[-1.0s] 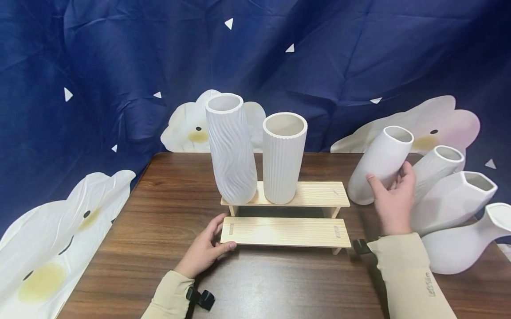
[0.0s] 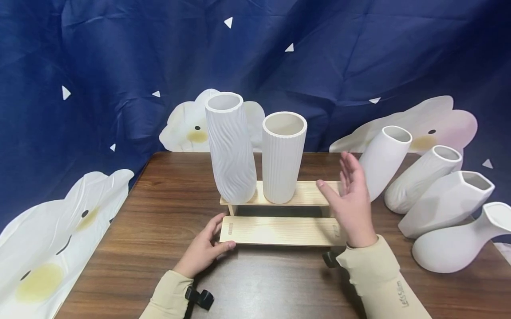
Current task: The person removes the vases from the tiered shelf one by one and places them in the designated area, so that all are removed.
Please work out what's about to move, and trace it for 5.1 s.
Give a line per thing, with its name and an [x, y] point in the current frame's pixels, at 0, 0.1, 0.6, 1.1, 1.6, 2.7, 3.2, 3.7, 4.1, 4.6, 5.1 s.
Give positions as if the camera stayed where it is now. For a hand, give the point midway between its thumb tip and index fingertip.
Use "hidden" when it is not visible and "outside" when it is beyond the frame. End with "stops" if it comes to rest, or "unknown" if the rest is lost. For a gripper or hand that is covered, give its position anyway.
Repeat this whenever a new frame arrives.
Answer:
white ribbed cylindrical vase: [283, 159] [283, 159] [283, 159] [281, 160] [283, 161] [345, 171] [379, 171] [398, 173] [392, 183] [389, 190] [390, 195]
right hand: [339, 166] [328, 170] [302, 181] [288, 175] [286, 175] [337, 186] [364, 187] [382, 188] [381, 195] [382, 201] [383, 204]

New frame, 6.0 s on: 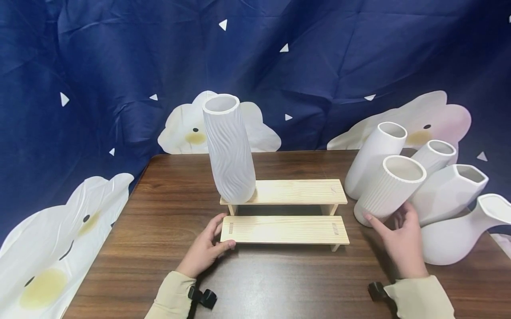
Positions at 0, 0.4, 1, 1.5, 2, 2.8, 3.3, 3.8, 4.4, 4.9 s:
tall white wavy-textured vase: [230, 151] [230, 151] [230, 151] [230, 151] [230, 151] [231, 150] [231, 150] [236, 151] [258, 161] [291, 170]
right hand: [387, 203] [400, 217] [353, 213] [315, 203] [287, 195] [247, 180] [242, 174] [245, 176] [267, 187] [295, 196]

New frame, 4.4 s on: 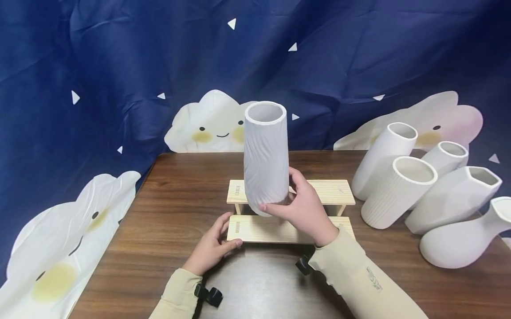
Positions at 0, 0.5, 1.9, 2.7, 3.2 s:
tall white wavy-textured vase: [266, 160] [299, 170] [391, 204] [412, 213] hidden
right hand: [275, 186] [303, 196] [379, 227] [395, 232] unknown

